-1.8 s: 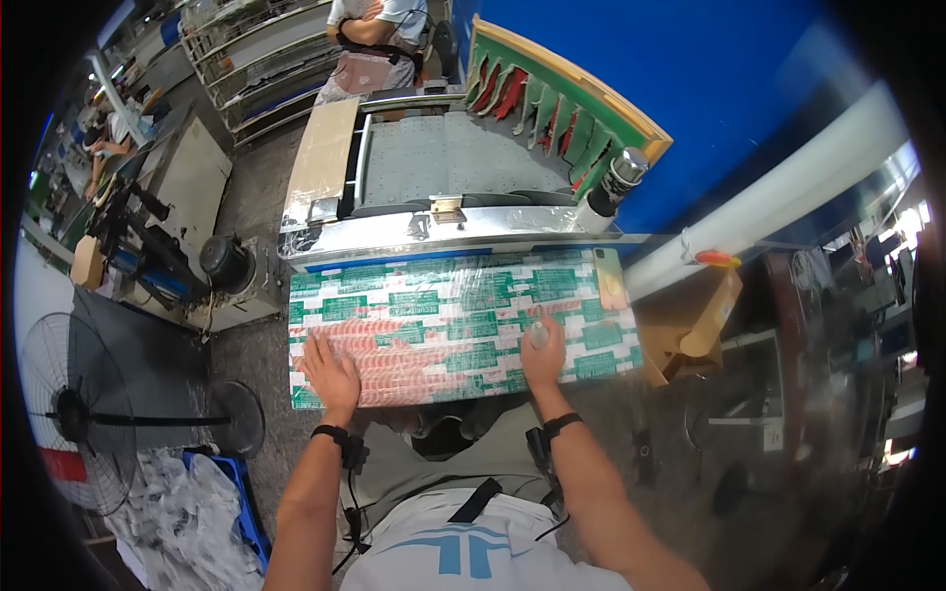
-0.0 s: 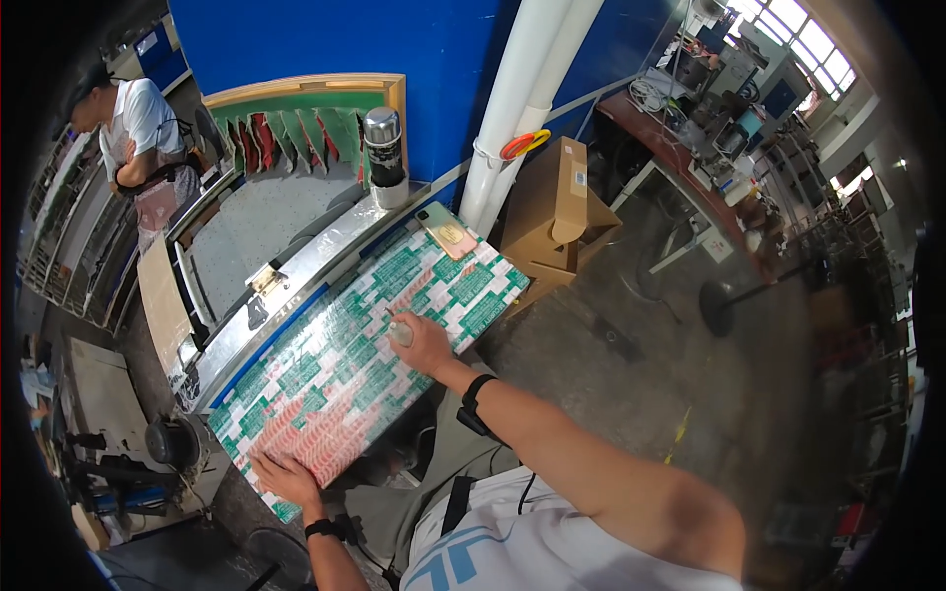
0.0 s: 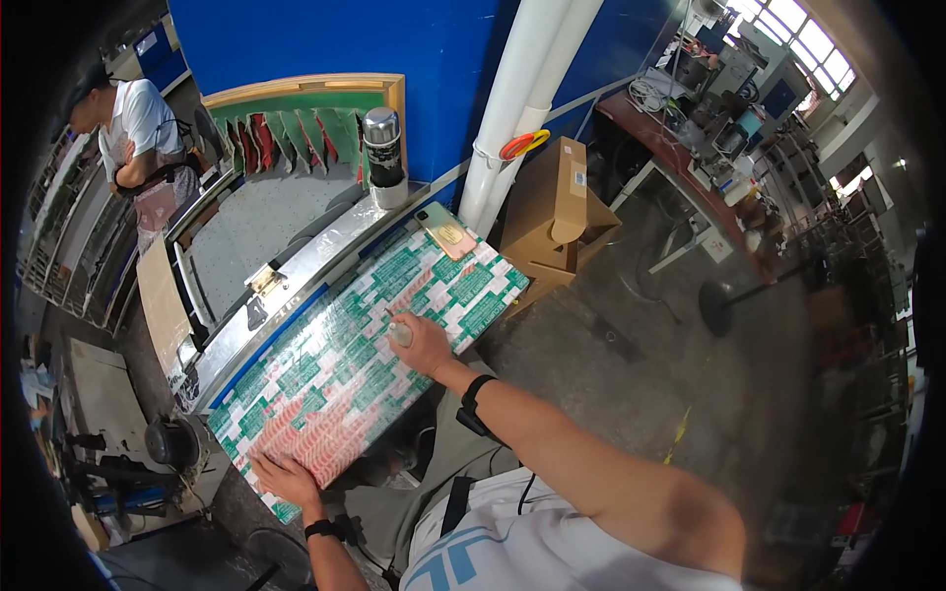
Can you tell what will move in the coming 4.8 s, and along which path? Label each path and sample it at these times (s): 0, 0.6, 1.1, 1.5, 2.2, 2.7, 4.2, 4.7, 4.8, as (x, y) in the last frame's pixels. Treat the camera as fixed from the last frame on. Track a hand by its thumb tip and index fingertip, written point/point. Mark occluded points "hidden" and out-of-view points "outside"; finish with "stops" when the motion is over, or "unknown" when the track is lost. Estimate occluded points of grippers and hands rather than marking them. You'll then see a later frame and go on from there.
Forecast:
small whitish cone-shaped object: (401, 332) (399, 333) (399, 332) (401, 333) (401, 331) (401, 333) (416, 314) stops
left hand: (279, 459)/(257, 453) (279, 458)/(256, 453) (279, 459)/(255, 453) (280, 459)/(257, 453) (280, 458)/(257, 453) (280, 459)/(256, 453) (295, 444)/(263, 441) stops
right hand: (392, 338)/(397, 320) (391, 340)/(395, 321) (391, 341)/(395, 320) (392, 341)/(396, 320) (392, 338)/(396, 320) (391, 339)/(394, 319) (412, 320)/(412, 301) stops

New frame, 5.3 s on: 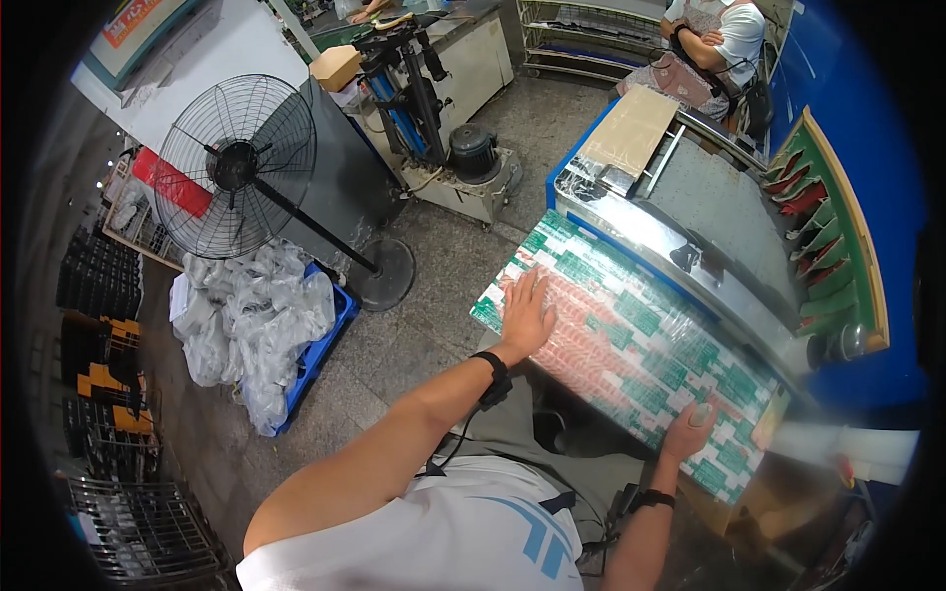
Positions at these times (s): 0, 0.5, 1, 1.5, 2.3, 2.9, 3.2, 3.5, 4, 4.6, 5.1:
small whitish cone-shaped object: (699, 414) (701, 413) (702, 415) (695, 418) (683, 426) (689, 422) (692, 417) (694, 412) (694, 407) (689, 416) (678, 418)
left hand: (551, 311)/(543, 278) (552, 310)/(543, 278) (552, 310)/(544, 278) (542, 323)/(542, 284) (537, 333)/(538, 289) (544, 329)/(544, 284) (546, 331)/(547, 284) (551, 331)/(550, 284) (553, 325)/(549, 282) (543, 329)/(544, 287) (533, 330)/(536, 287)
right hand: (695, 403)/(714, 400) (695, 405)/(710, 400) (695, 406)/(709, 401) (691, 410)/(708, 402) (680, 425)/(699, 409) (687, 419)/(703, 407) (688, 407)/(704, 397) (687, 402)/(706, 394) (688, 396)/(706, 389) (681, 416)/(701, 402) (672, 415)/(694, 404)

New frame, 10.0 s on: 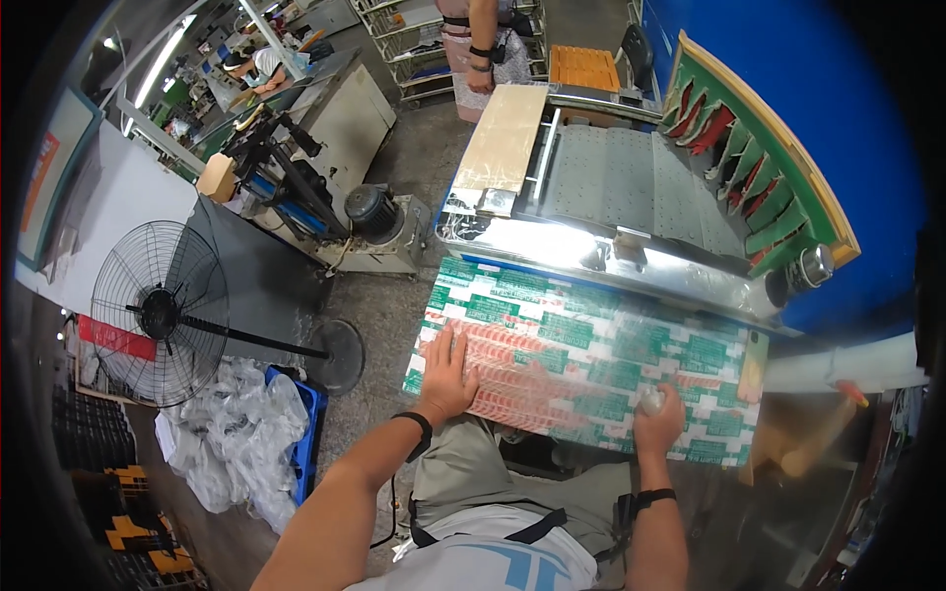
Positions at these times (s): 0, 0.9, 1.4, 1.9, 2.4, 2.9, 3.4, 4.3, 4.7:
left hand: (474, 372)/(461, 334) (481, 375)/(466, 339) (476, 362)/(466, 328) (475, 367)/(462, 331) (477, 368)/(461, 330) (478, 366)/(462, 329) (478, 366)/(463, 330) (472, 458)/(481, 448) (463, 520)/(464, 513)
right hand: (647, 405)/(661, 387) (653, 404)/(668, 385) (653, 392)/(669, 374) (653, 392)/(670, 375) (656, 391)/(672, 374) (651, 386)/(689, 369) (653, 383)/(683, 369) (647, 482)/(648, 476) (576, 552)/(574, 537)

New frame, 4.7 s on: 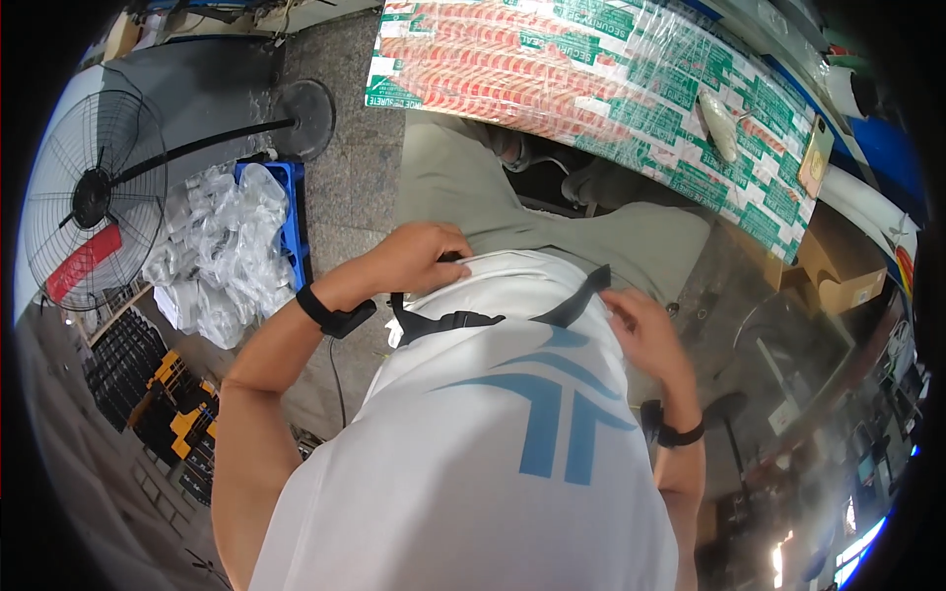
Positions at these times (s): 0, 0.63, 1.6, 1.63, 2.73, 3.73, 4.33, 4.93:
left hand: (466, 272)/(466, 261) (470, 176)/(467, 189) (475, 187)/(476, 188) (475, 187)/(476, 188) (459, 180)/(461, 180) (445, 165)/(448, 161) (451, 238)/(459, 226) (416, 212)/(426, 216)
right hand: (608, 320)/(606, 298) (618, 270)/(610, 271) (632, 232)/(624, 235) (632, 232)/(624, 235) (633, 218)/(624, 207) (455, 233)/(452, 220) (466, 202)/(458, 201) (437, 239)/(435, 238)

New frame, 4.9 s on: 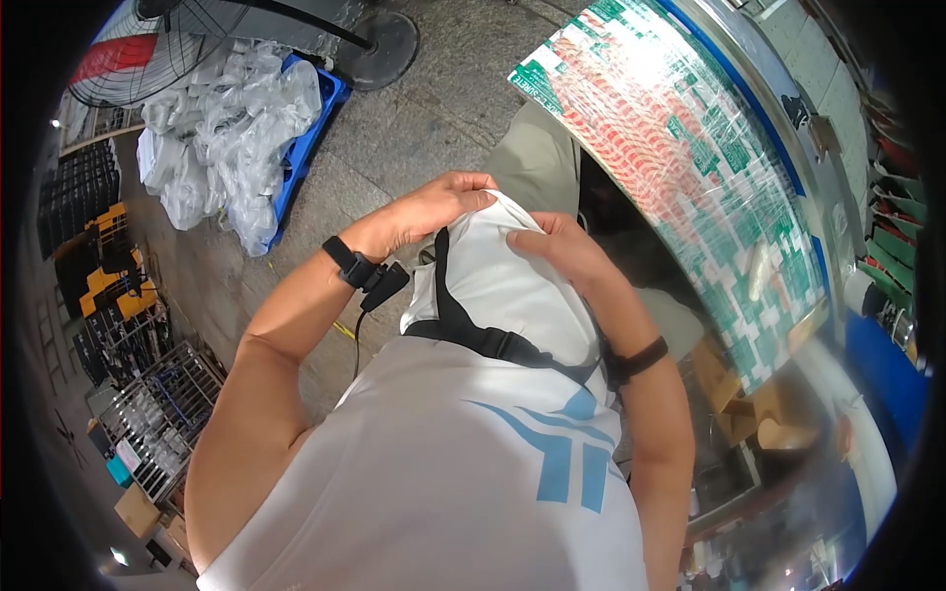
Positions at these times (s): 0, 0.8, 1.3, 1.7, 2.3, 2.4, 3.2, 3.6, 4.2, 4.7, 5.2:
left hand: (496, 202)/(500, 211) (496, 229)/(501, 234) (498, 218)/(508, 224) (512, 208)/(510, 213) (490, 209)/(511, 198) (508, 201)/(519, 200) (508, 202)/(522, 200) (506, 213)/(504, 220) (504, 236)/(506, 238) (487, 230)/(474, 234) (595, 120)/(594, 120)
right hand: (507, 238)/(498, 236) (516, 246)/(510, 244) (492, 232)/(503, 234) (498, 217)/(501, 217) (509, 229)/(516, 219) (519, 230)/(516, 228) (514, 233)/(512, 222) (503, 231)/(503, 241) (523, 226)/(515, 231) (587, 308)/(579, 301) (663, 275)/(665, 273)

